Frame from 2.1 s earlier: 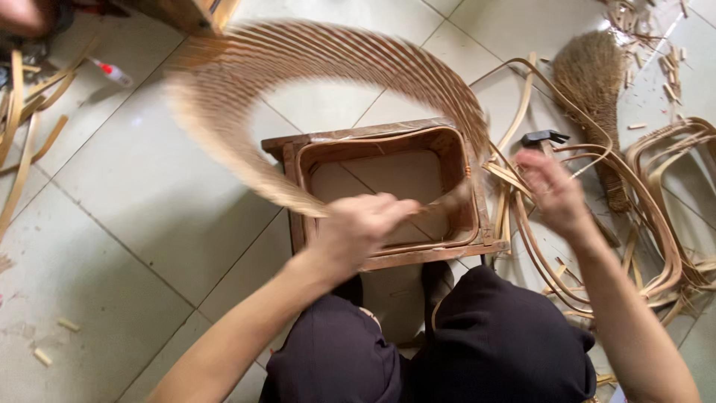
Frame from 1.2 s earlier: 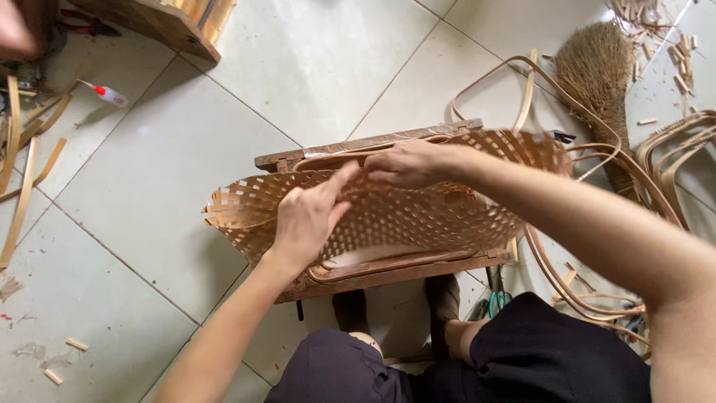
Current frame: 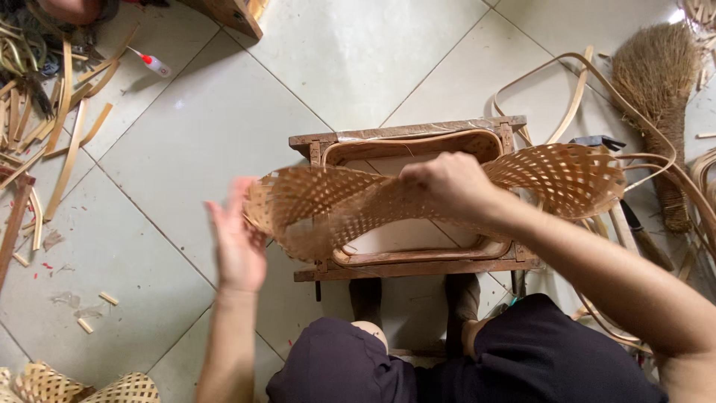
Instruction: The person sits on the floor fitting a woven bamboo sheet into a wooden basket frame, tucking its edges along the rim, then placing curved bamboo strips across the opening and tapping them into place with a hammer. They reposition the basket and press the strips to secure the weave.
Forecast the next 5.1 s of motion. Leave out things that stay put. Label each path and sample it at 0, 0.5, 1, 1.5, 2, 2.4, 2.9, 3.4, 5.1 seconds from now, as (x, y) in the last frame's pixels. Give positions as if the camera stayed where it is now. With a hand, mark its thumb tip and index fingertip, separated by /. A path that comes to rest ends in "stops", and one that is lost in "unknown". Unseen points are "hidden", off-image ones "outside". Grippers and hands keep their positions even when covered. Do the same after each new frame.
woven bamboo sheet loop: (420, 199) (366, 204) (421, 194) (427, 200) (416, 206) (416, 201) (411, 202) stops
left hand: (201, 201)/(245, 176) (185, 214)/(197, 174) (316, 206)/(310, 171) (332, 201)/(332, 178) (339, 198)/(323, 190) (383, 219)/(378, 177) (389, 204)/(391, 197) (391, 207)/(393, 199) (374, 203)/(365, 184)
right hand: (405, 184)/(399, 178) (383, 198)/(374, 190) (442, 204)/(426, 188) (438, 204)/(424, 197) (409, 206)/(409, 204) (399, 206)/(400, 203) (441, 200)/(432, 172) (492, 224)/(491, 191) (456, 195)/(456, 164)

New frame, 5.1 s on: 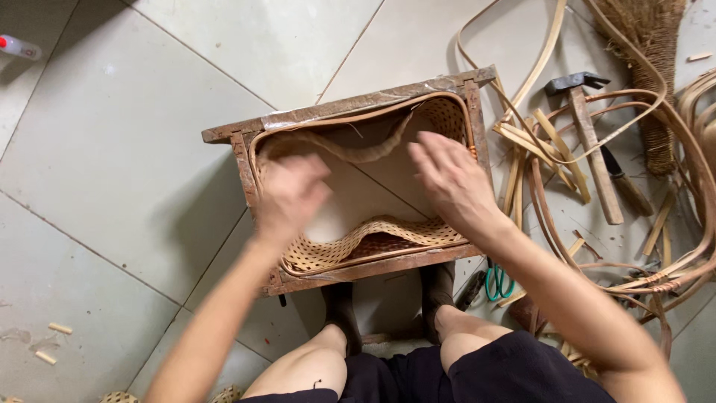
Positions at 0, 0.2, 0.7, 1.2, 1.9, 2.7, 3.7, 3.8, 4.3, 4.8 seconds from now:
left hand: (327, 195)/(314, 174) (279, 161)/(247, 110) (295, 167)/(282, 131) (394, 277)/(390, 250) (302, 282)/(283, 265) (373, 250)/(386, 236) (377, 136)/(364, 98) (379, 130)/(364, 97) (379, 134)/(361, 101) (347, 110)/(351, 101)
right hand: (419, 174)/(414, 139) (364, 171)/(348, 138) (347, 141)/(340, 123) (454, 119)/(448, 72) (386, 225)/(374, 209) (446, 266)/(437, 227) (350, 160)/(343, 157) (339, 181)/(330, 168) (324, 293)/(298, 256) (379, 120)/(369, 111)

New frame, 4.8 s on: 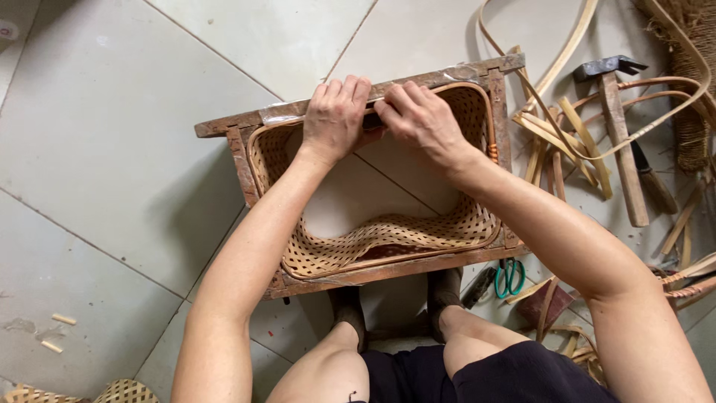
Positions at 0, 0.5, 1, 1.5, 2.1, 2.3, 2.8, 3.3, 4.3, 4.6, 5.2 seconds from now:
thin pale bamboo strip hoop: (595, 65) (595, 65) (595, 65) (595, 65) (595, 65) (595, 65) (595, 65) (593, 60) (407, 140) (394, 179) (380, 173)
left hand: (355, 94)/(360, 84) (375, 124)/(359, 90) (368, 94)/(358, 88) (381, 118)/(360, 91) (381, 120)/(365, 85) (367, 152)/(355, 107) (395, 289)/(408, 236) (387, 290)/(413, 247) (423, 230)/(432, 216) (418, 240)/(421, 230) (398, 236)/(402, 228)
right hand: (391, 106)/(380, 97) (380, 118)/(382, 90) (380, 97)/(391, 100) (326, 155)/(319, 141) (342, 194)/(331, 182) (359, 228)/(342, 210) (538, 101)/(539, 86) (553, 103)/(554, 96) (653, 27)/(589, 13) (434, 114)/(427, 109) (456, 88)/(472, 90)

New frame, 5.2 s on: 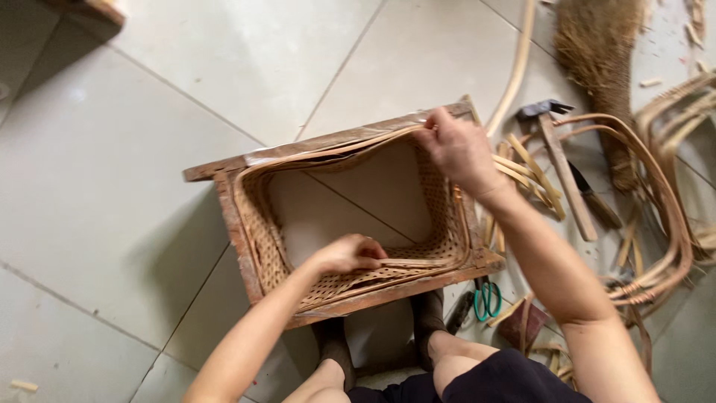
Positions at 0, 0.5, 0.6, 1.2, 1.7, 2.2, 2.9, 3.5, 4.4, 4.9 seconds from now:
thin pale bamboo strip hoop: (358, 207) (351, 212) (352, 212) (351, 213) (349, 217) stops
left hand: (379, 266)/(382, 258) (378, 260)/(379, 252) (383, 256)/(386, 243) (359, 201)/(363, 184) (326, 189)/(332, 174) (335, 185)/(337, 190) (304, 255)/(299, 256) (305, 268)/(303, 269) (354, 307)/(359, 292) (307, 336)/(309, 305)
right hand: (418, 132)/(432, 132) (445, 166)/(431, 147) (446, 171)/(428, 147) (440, 151)/(426, 143) (440, 196)/(440, 179) (425, 203)/(419, 185) (361, 258)/(358, 254) (355, 244)/(350, 241) (411, 258)/(395, 245) (520, 242)/(515, 230)

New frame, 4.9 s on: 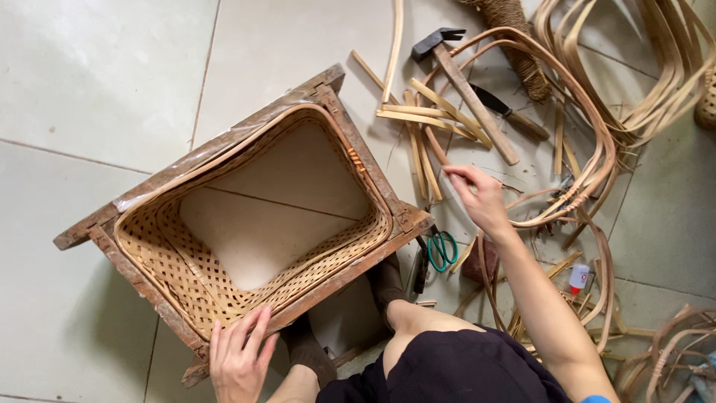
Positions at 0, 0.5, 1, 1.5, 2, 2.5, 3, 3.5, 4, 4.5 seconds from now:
dark-bladed knife with wooden handle: (511, 114) (511, 114) (493, 101) (424, 161) (326, 245) (317, 258) (314, 278) (337, 286) (345, 245) (189, 231)
left hand: (273, 336)/(263, 308) (233, 354)/(220, 333) (236, 343)/(224, 326) (240, 334)/(225, 313) (250, 320)/(238, 295) (251, 313)/(243, 292) (247, 314)/(242, 294) (248, 312)/(240, 294) (250, 304)/(173, 286) (234, 285)/(186, 276)
right hand: (452, 176)/(445, 166) (423, 209)/(423, 205) (477, 90)/(489, 64) (480, 101)/(478, 81) (295, 278)/(273, 256) (274, 293)/(264, 273) (269, 304)/(257, 285) (287, 310)/(258, 286) (287, 284)/(259, 274) (199, 273)/(199, 261)

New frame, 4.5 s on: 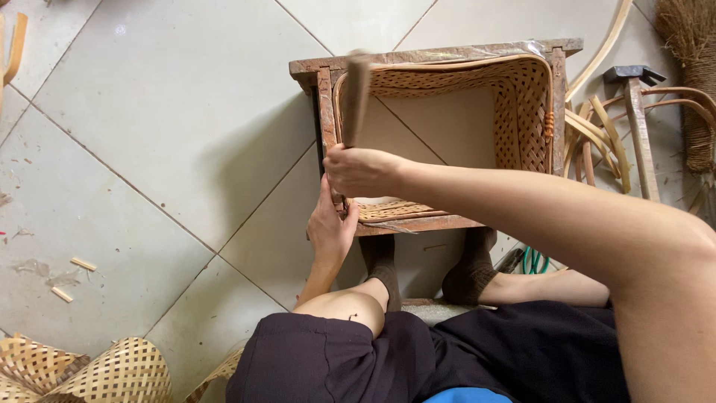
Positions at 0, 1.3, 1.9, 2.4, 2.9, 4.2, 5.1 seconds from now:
dark-bladed knife with wooden handle: (349, 140) (620, 242) (610, 261) (602, 256) (615, 152) (561, 208) (561, 208)
left hand: (355, 204)/(323, 176) (442, 225)/(446, 216) (440, 226)/(448, 215) (443, 227)/(446, 218) (465, 94)/(458, 46) (451, 197)/(469, 163) (473, 223)/(488, 205)
right hand: (344, 176)/(350, 166) (533, 235)/(516, 207) (529, 243)/(521, 207) (565, 211)/(560, 190) (607, 104)/(603, 106) outside outside

